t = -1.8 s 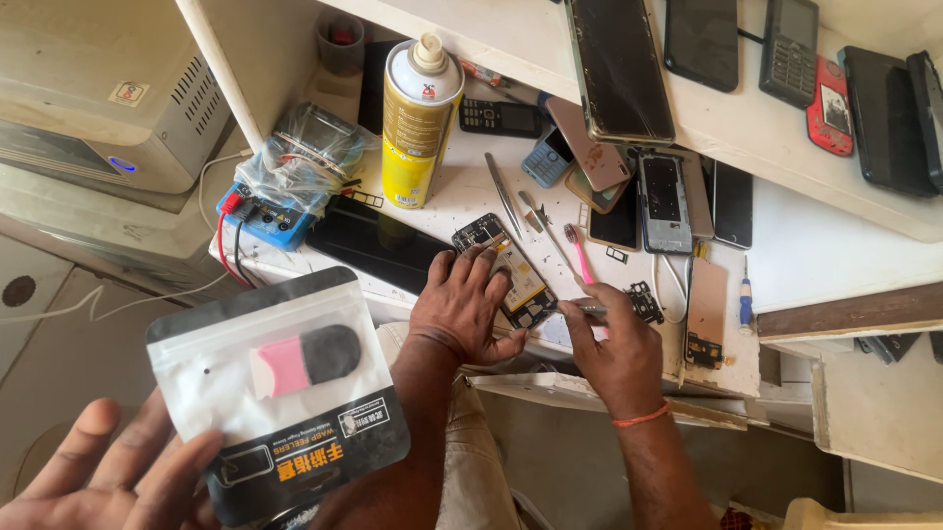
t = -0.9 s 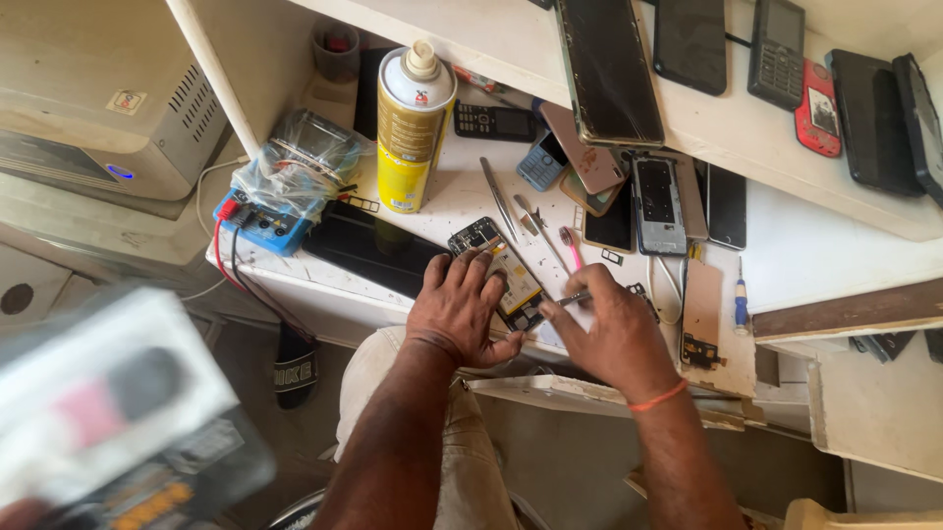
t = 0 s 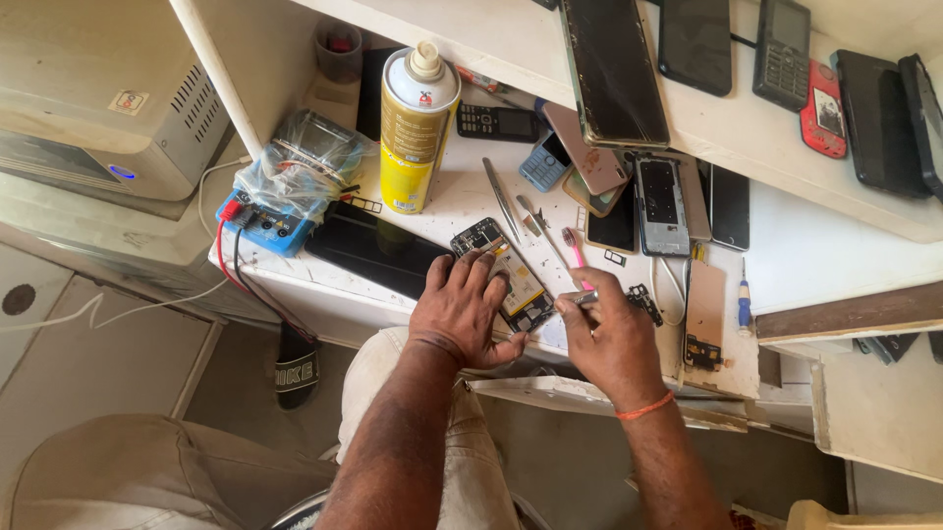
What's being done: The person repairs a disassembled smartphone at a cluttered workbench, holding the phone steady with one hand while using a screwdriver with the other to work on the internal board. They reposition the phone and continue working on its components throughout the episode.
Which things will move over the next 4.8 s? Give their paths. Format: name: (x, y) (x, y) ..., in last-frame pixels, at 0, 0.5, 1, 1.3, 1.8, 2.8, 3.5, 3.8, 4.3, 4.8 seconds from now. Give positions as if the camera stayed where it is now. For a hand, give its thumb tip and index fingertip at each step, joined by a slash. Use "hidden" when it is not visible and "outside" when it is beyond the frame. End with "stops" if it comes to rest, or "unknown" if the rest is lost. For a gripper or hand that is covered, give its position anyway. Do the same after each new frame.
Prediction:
silver precision screwdriver: (584, 300) (585, 300) (613, 280) (609, 278) (595, 288) (608, 280) (586, 292) stops
right hand: (559, 300)/(577, 270) (564, 304)/(583, 282) (603, 277)/(630, 262) (597, 277)/(623, 262) (585, 285)/(611, 271) (599, 275)/(624, 263) (577, 290)/(599, 282) stops

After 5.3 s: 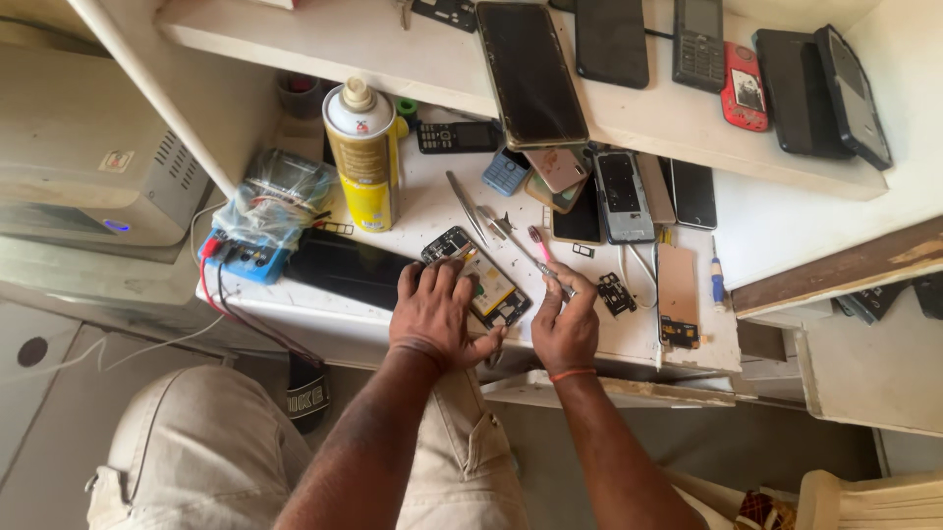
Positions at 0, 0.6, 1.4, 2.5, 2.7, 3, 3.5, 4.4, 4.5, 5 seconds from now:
silver precision screwdriver: (554, 278) (555, 275) (563, 276) (581, 280) (582, 278) (576, 276) (585, 267) (583, 281) stops
left hand: (501, 332)/(467, 277) (462, 320)/(447, 272) (466, 319)/(445, 266) (466, 320)/(443, 266) (465, 319)/(442, 266) (468, 320)/(442, 265) (512, 283)/(506, 260) (503, 255)/(501, 248) (502, 257)/(501, 249) (481, 259)/(477, 257)
right hand: (552, 282)/(565, 274) (552, 276)/(567, 266) (558, 279)/(571, 273) (575, 279)/(594, 275) (576, 277)/(595, 274) (574, 274)/(594, 271) (584, 263)/(598, 260) (584, 277)/(597, 276) stops

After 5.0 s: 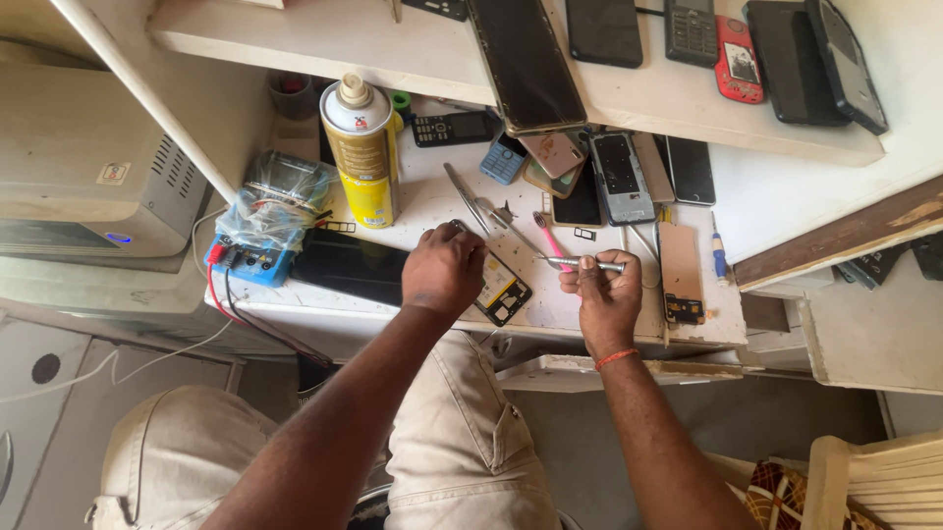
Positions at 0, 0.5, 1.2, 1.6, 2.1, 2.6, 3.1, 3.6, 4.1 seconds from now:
silver precision screwdriver: (584, 264) (584, 266) (586, 265) (582, 266) (583, 266) (580, 270) (589, 266) (596, 296) (563, 325)
left hand: (483, 250)/(479, 248) (456, 270)/(453, 236) (460, 277)/(443, 251) (469, 277)/(440, 250) (470, 279)/(445, 250) (468, 282)/(442, 253) (465, 285)/(440, 252) (460, 287)/(440, 253) (456, 281)/(440, 255)
right hand: (585, 260)/(598, 258) (585, 263)/(598, 261) (585, 261)/(599, 259) (584, 262)/(597, 261) (585, 262)/(598, 259) (583, 264)/(597, 262) (592, 261)/(609, 256) (594, 285)/(608, 267) (562, 300)/(556, 283)

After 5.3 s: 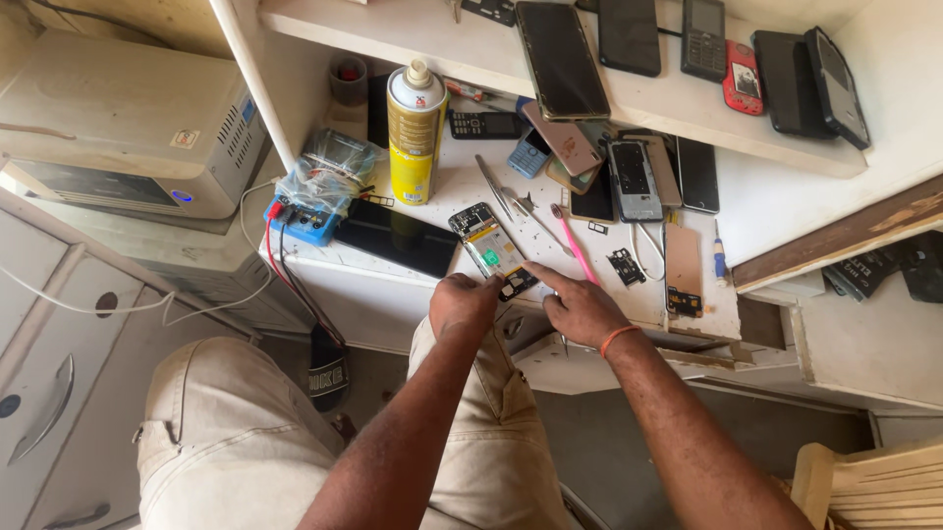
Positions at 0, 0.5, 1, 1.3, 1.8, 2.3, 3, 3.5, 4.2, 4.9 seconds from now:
silver precision screwdriver: (561, 319) (562, 319) (553, 306) (551, 303) (540, 299) (542, 295) (529, 278) (539, 278) (541, 264) (542, 268)
left hand: (503, 280)/(484, 298) (502, 279)/(488, 299) (507, 278)/(495, 300) (502, 272)/(490, 290) (499, 262)/(490, 292) (497, 262)/(491, 289) (504, 273)/(476, 280) (505, 262)/(492, 271) (488, 262)/(490, 267) (494, 252)/(492, 262)
right hand: (552, 300)/(529, 261) (543, 285)/(525, 264) (521, 273)/(510, 255) (521, 275)/(515, 266) (514, 263)/(508, 236) (514, 267)/(509, 246) (520, 278)/(524, 263) (522, 274)/(522, 263) (516, 263)/(517, 267) (519, 271)/(518, 278)

